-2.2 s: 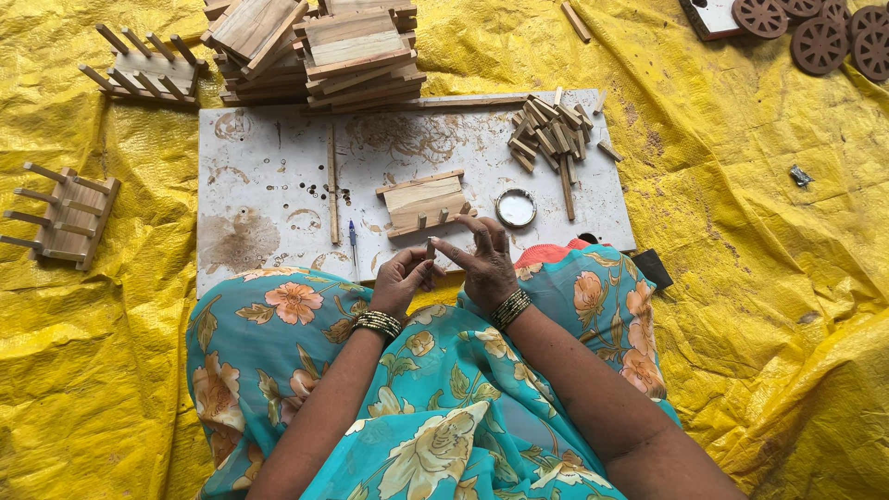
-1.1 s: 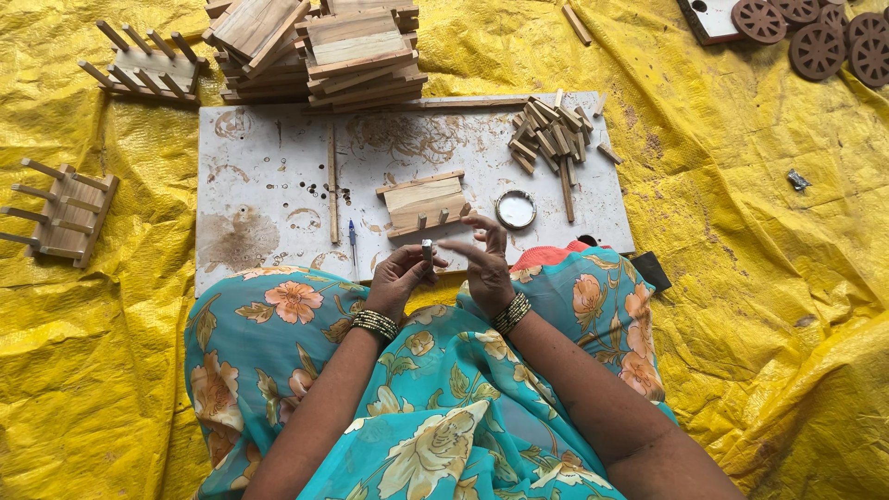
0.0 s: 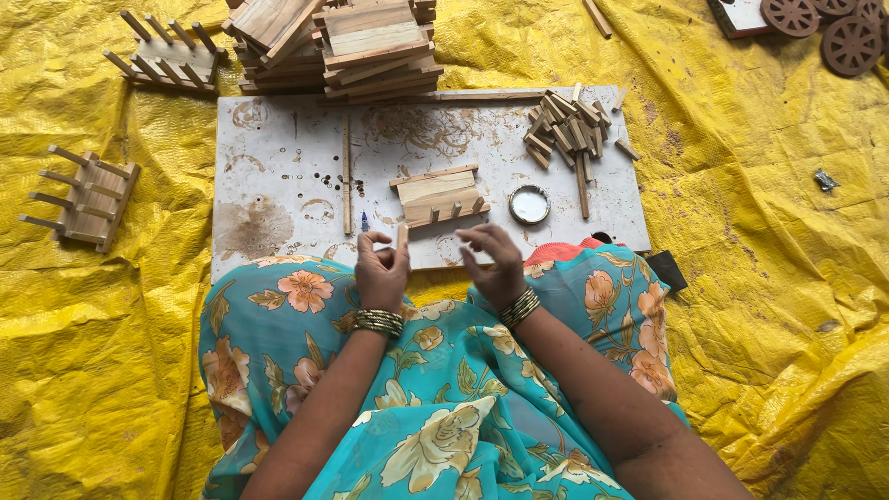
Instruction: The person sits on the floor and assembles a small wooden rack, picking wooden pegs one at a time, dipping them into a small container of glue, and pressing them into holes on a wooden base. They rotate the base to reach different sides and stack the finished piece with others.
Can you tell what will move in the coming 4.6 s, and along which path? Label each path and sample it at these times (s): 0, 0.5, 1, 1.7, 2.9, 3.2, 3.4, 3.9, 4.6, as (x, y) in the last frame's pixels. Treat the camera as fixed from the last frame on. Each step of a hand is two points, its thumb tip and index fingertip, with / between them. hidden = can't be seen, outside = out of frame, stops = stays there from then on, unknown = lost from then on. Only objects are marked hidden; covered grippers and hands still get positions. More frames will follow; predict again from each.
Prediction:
short wooden peg: (403, 239) (426, 254) (458, 242) (451, 236) (531, 187) (527, 186) (519, 189) (476, 221) (471, 222)
left hand: (404, 244)/(389, 242) (430, 260)/(413, 250) (406, 240)/(395, 237) (395, 199)/(396, 195) (422, 251)/(420, 183) (434, 243)/(412, 175) (445, 239)/(405, 179) (459, 236)/(393, 185) (425, 249)/(437, 222)
right hand: (462, 250)/(458, 232) (435, 271)/(430, 253) (459, 247)/(456, 232) (449, 244)/(451, 232) (529, 194)/(535, 179) (524, 194)/(529, 178) (517, 198)/(521, 183) (477, 225)/(476, 212) (467, 230)/(469, 214)

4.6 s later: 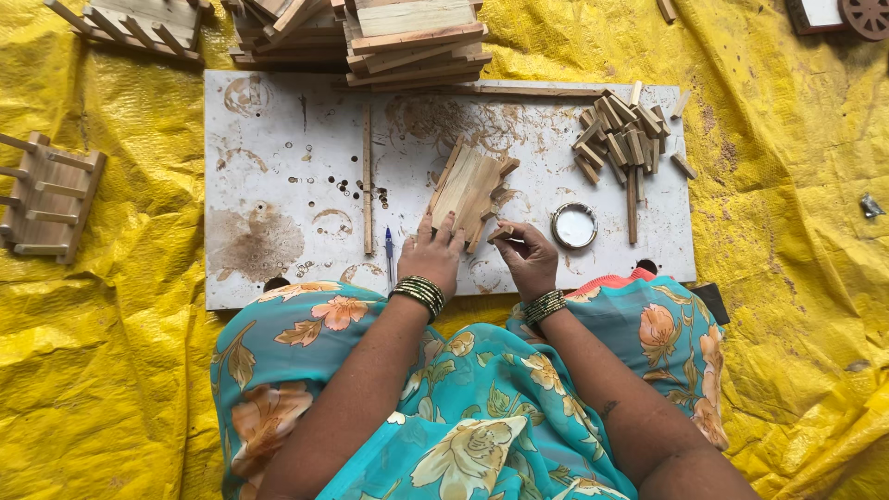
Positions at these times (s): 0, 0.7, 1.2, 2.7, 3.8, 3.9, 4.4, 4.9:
short wooden peg: (500, 233) (491, 235) (491, 236) (485, 235) (484, 234) (484, 234) (474, 243) (465, 247)
left hand: (446, 259)/(459, 227) (456, 261)/(471, 233) (457, 263)/(472, 233) (457, 263)/(472, 235) (455, 264)/(470, 234) (455, 264)/(470, 234) (439, 266)/(460, 235) (417, 219)/(412, 213)
right hand: (496, 242)/(499, 224) (487, 245)/(493, 232) (487, 245)/(494, 232) (484, 243)/(486, 230) (482, 246)/(483, 225) (482, 246)/(484, 223) (502, 248)/(502, 239) (459, 262)/(475, 263)

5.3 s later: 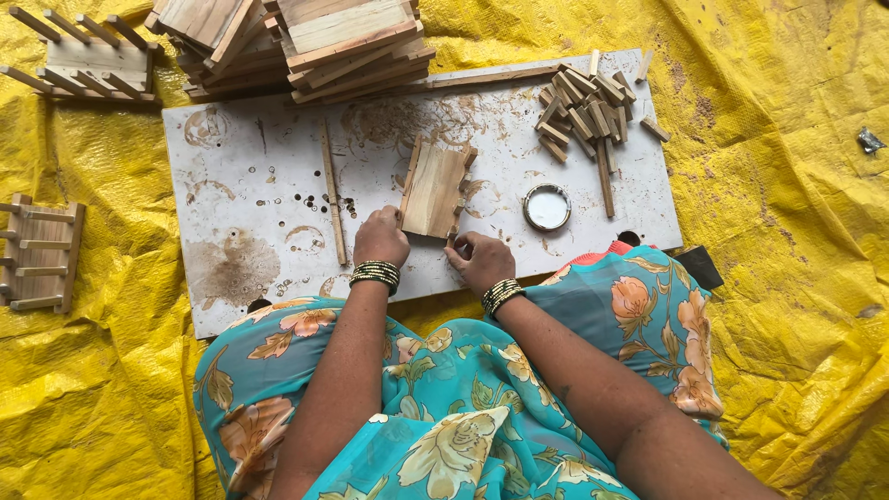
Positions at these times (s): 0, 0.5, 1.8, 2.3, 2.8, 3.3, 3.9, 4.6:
wooden rack base with pegs: (435, 190) (444, 189) (440, 205) (443, 210) stops
short wooden peg: (451, 239) (474, 228) (473, 167) stops
left hand: (396, 231)/(395, 216) (406, 224)/(401, 203) (400, 241)/(393, 239) (418, 251)/(410, 246) (384, 243)/(373, 235) (305, 273)/(308, 261) (335, 316)/(334, 305) (350, 314)/(350, 308)
right hand: (445, 252)/(458, 249) (471, 240)/(480, 234) (480, 171)/(479, 163) (478, 168)/(478, 142) (562, 196)/(560, 175) (543, 214)/(536, 194) (686, 174)/(711, 163) (570, 134)/(586, 103)

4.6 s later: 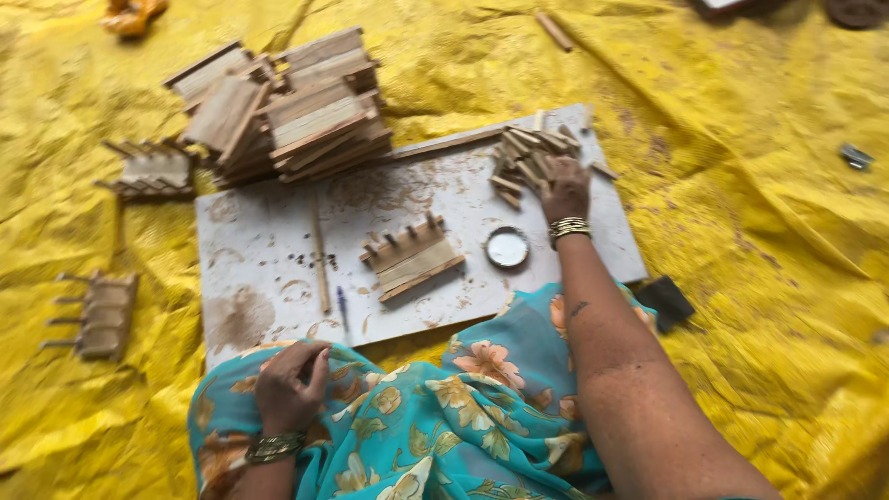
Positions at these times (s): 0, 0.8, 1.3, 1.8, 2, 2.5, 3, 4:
short wooden peg: hidden (506, 231) (407, 315) (413, 327) (406, 326) (410, 322) (409, 319) (434, 348)
short wooden peg: hidden (506, 241) (413, 324) (448, 315) (460, 296) (452, 302) stops
left hand: (326, 353)/(328, 349) (360, 323)/(357, 316) (406, 312)/(411, 311) (417, 313)/(420, 306) (414, 320)/(405, 305) (416, 316)/(407, 302) (413, 318)/(407, 306) (434, 335)/(437, 331)
right hand: (541, 182)/(549, 154) (496, 224)/(499, 210) (408, 339)/(408, 299) (447, 308)/(451, 272) (468, 287)/(465, 255) (466, 293)/(452, 268) (467, 281)/(453, 263) (540, 254)/(519, 220)

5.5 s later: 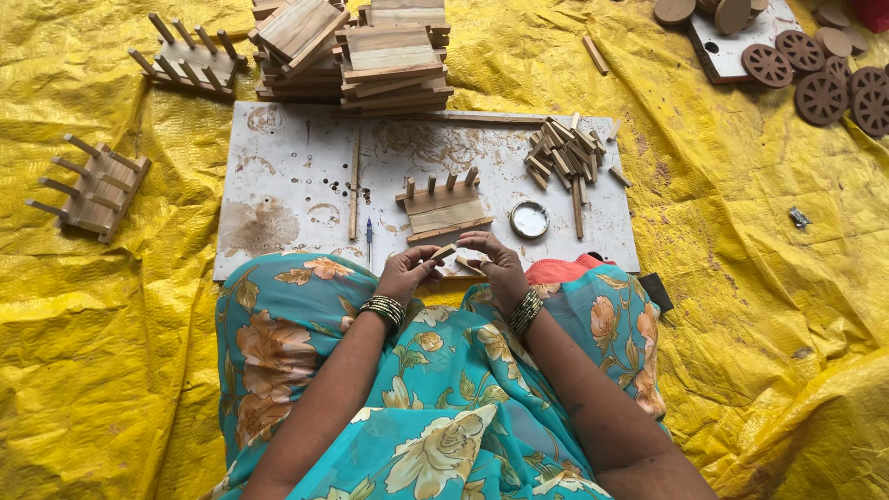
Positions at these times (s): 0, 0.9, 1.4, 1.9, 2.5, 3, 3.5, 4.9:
right hand: (482, 266)/(460, 246) (476, 274)/(443, 239) (475, 268)/(446, 243) (473, 266)/(446, 246) (473, 266)/(443, 250) (469, 261)/(448, 244) (469, 261)/(446, 247) (439, 280)/(437, 268)

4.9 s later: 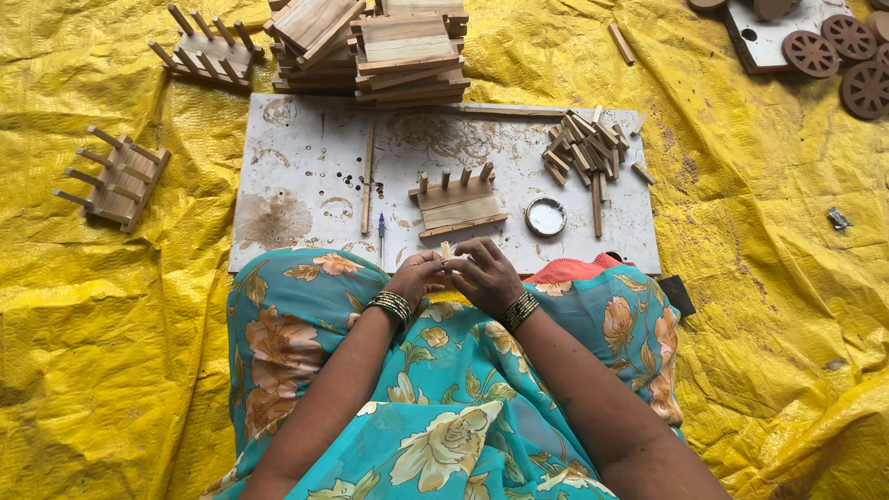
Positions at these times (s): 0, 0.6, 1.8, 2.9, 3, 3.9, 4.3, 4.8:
short wooden peg: (446, 253) (544, 210) (523, 224) stops
left hand: (446, 257)/(450, 259) (450, 263)/(448, 265) (481, 278)/(492, 247) (480, 283)/(494, 255) stops
right hand: (451, 277)/(449, 265) (549, 212)/(561, 202) (521, 228)/(527, 218) (515, 231)/(522, 225) stops

